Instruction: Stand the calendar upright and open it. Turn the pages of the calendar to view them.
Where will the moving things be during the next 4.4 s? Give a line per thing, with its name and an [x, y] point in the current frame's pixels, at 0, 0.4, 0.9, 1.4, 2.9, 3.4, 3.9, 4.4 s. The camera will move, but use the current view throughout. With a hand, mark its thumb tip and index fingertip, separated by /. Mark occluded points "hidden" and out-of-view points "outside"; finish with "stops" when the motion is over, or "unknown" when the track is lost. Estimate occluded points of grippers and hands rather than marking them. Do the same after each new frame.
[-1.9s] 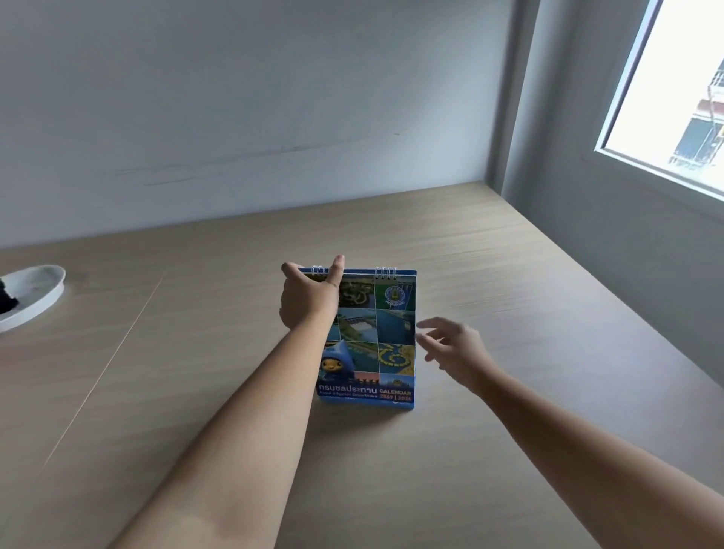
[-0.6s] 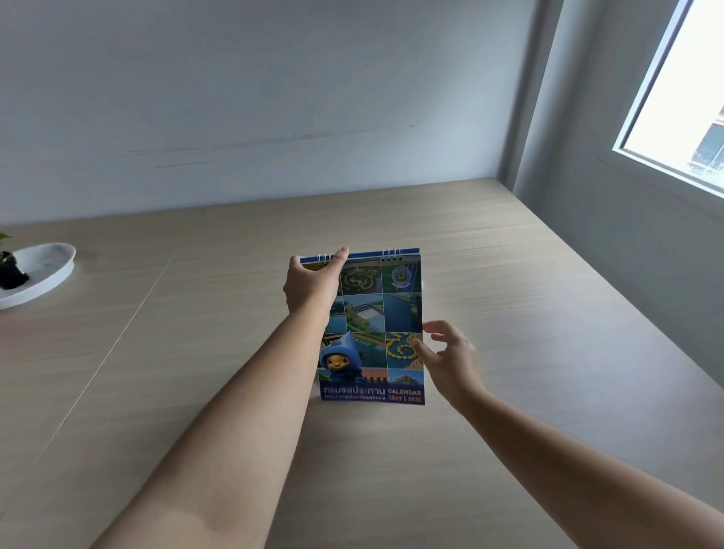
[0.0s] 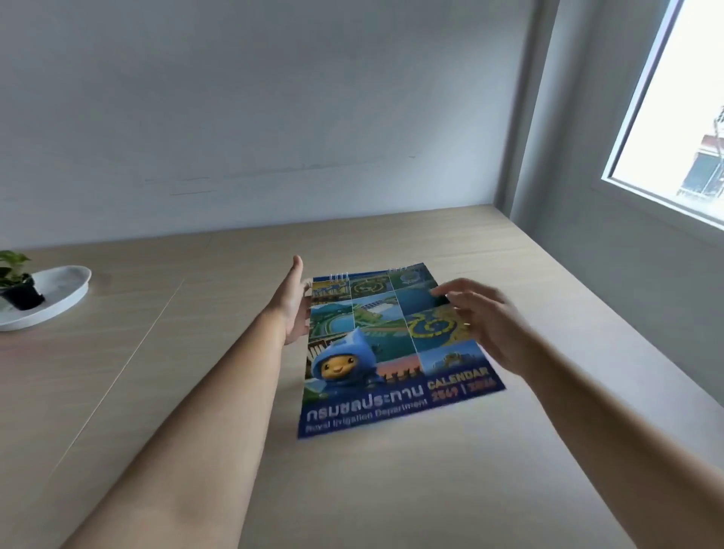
blue spiral-bound desk calendar: [382, 337] [370, 328] [373, 337] [373, 338] [373, 341] [372, 334] [373, 332] [375, 337]
left hand: [299, 256]/[326, 278] [298, 262]/[317, 277] [326, 291]/[315, 293] [333, 311]/[329, 308] [328, 320]/[327, 312] [302, 277]/[330, 296] [329, 299]/[329, 299] [328, 304]/[329, 298]
right hand: [445, 300]/[431, 297] [398, 237]/[407, 199] [416, 317]/[421, 289] [410, 350]/[419, 302] [419, 346]/[421, 342] [446, 282]/[430, 282] [411, 259]/[403, 249] [413, 290]/[413, 288]

